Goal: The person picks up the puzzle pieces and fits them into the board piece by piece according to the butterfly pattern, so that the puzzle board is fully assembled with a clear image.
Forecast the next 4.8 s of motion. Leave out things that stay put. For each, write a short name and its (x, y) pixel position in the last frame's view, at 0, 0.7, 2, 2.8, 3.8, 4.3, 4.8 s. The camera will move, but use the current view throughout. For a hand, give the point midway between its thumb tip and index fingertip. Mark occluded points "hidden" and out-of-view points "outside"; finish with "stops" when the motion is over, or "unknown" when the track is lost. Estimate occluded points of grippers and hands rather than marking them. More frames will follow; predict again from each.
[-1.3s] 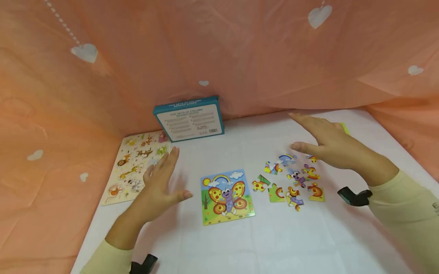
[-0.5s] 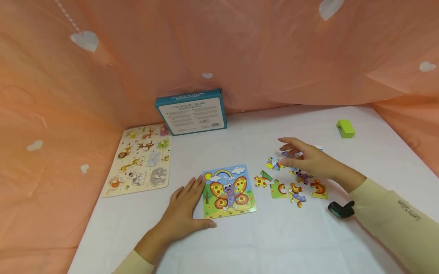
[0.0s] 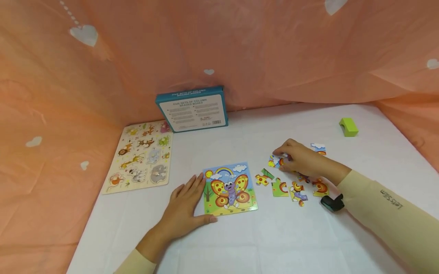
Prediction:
sun puzzle piece: (275, 161) (267, 156) (219, 177) (212, 174) stops
right hand: (272, 162) (264, 156) (222, 191) (214, 190) (278, 138) (304, 123) (295, 147)

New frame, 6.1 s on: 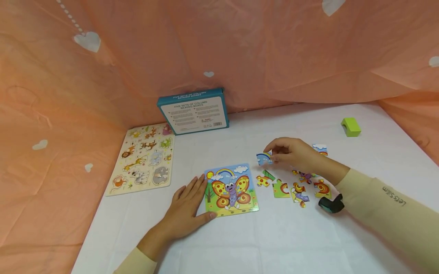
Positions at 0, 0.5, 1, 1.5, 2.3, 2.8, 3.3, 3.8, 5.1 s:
rainbow puzzle piece: (265, 158) (234, 170) (225, 174) stops
right hand: (265, 156) (237, 166) (227, 170) (224, 179) (227, 194) (224, 194) (220, 195) (228, 174) (327, 123)

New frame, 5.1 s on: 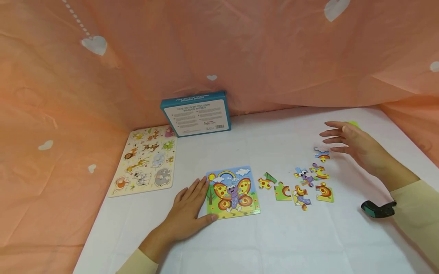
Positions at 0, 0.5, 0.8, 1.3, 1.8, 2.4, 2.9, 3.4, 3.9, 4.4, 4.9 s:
cloud puzzle piece: (322, 154) (322, 154) (321, 156) (306, 157) (292, 163) (253, 173) (242, 175) stops
right hand: (329, 126) (325, 147) (324, 158) (314, 156) (292, 155) (254, 167) (242, 169) (244, 180) (258, 164) (261, 176) (261, 186)

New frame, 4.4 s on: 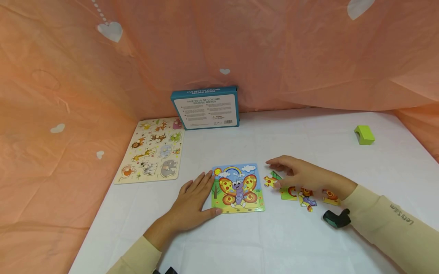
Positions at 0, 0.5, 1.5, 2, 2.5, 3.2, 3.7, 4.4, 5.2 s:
tree and wing puzzle piece: (272, 180) (274, 180) (265, 176) (241, 185) (221, 186) stops
right hand: (267, 174) (267, 185) (257, 173) (238, 183) (226, 184) (227, 195) (224, 198) (233, 185) (283, 156)

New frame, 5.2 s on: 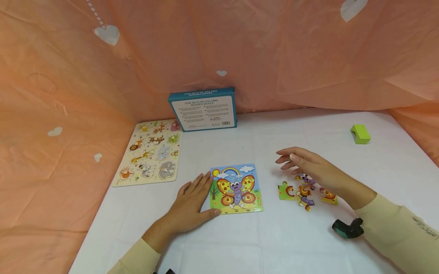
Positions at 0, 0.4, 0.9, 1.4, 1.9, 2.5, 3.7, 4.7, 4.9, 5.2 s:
green grass corner puzzle piece: (287, 192) (287, 192) (286, 192) (281, 190) (262, 191) (233, 200) (220, 201) stops
right hand: (280, 156) (286, 165) (281, 193) (279, 190) (257, 187) (229, 195) (220, 192) (257, 170) (273, 161) (294, 155)

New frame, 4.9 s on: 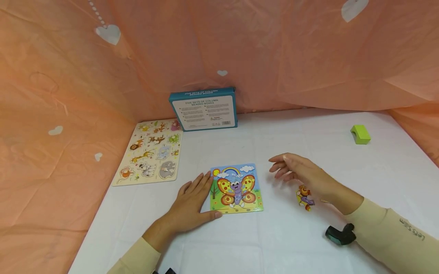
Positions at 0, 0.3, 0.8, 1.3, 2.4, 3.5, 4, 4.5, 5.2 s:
butterfly face puzzle piece: (306, 179) (306, 179) (306, 179) (307, 179) (295, 175) (239, 188) (236, 188) stops
right hand: (274, 161) (294, 154) (310, 154) (303, 182) (288, 172) (241, 181) (234, 181) (234, 180) (259, 163)

